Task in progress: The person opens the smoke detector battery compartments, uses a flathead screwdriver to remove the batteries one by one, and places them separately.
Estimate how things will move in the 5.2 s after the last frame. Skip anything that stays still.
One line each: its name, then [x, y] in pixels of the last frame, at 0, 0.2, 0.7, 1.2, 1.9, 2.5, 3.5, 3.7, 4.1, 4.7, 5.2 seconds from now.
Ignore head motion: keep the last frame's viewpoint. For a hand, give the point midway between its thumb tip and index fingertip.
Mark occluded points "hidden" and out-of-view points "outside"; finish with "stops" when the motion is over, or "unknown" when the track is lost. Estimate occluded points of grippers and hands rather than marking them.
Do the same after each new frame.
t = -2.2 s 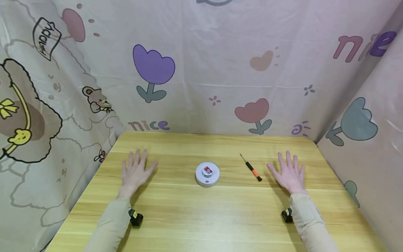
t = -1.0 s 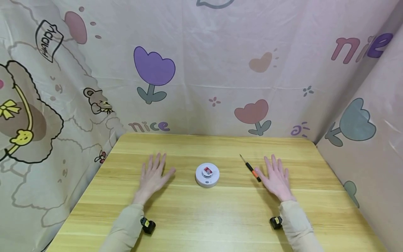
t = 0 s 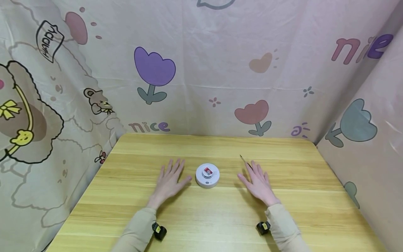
left hand: [183, 170] [187, 170] [193, 173] [197, 176] [200, 178] [202, 180] [202, 176] stops
right hand: [240, 169] [235, 170] [226, 171] [220, 174] [213, 178] [214, 181] [217, 181] stops

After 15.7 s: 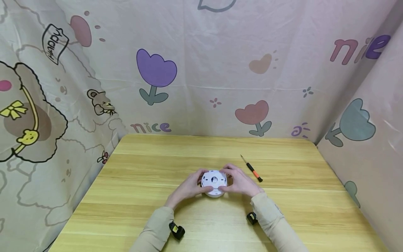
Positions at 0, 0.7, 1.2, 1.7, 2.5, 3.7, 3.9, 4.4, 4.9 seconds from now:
white oblong cover plate: [214, 180] [214, 179] [219, 177] [231, 175] [254, 167] [271, 168] stops
right hand: [215, 183] [215, 183] [220, 181] [232, 179] [255, 172] [271, 173] [271, 173] [271, 173] [263, 171]

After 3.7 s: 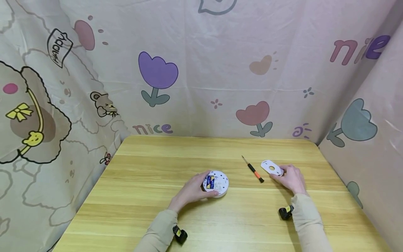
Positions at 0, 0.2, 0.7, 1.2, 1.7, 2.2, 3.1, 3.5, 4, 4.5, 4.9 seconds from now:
right hand: [272, 173] [272, 174] [272, 174] [264, 172] [253, 172] [250, 171] stops

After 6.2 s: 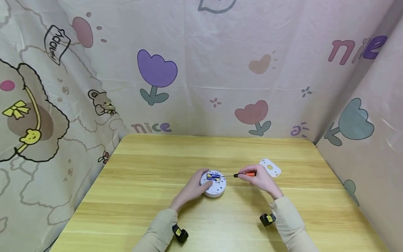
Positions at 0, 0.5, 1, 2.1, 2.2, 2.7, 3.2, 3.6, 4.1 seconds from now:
black and orange screwdriver: [239, 175] [236, 175] [235, 175] [231, 173] [232, 172] [237, 172] [233, 173] [235, 171] [240, 173]
right hand: [235, 177] [232, 177] [231, 178] [227, 175] [227, 175] [232, 174] [229, 174] [229, 173] [235, 174]

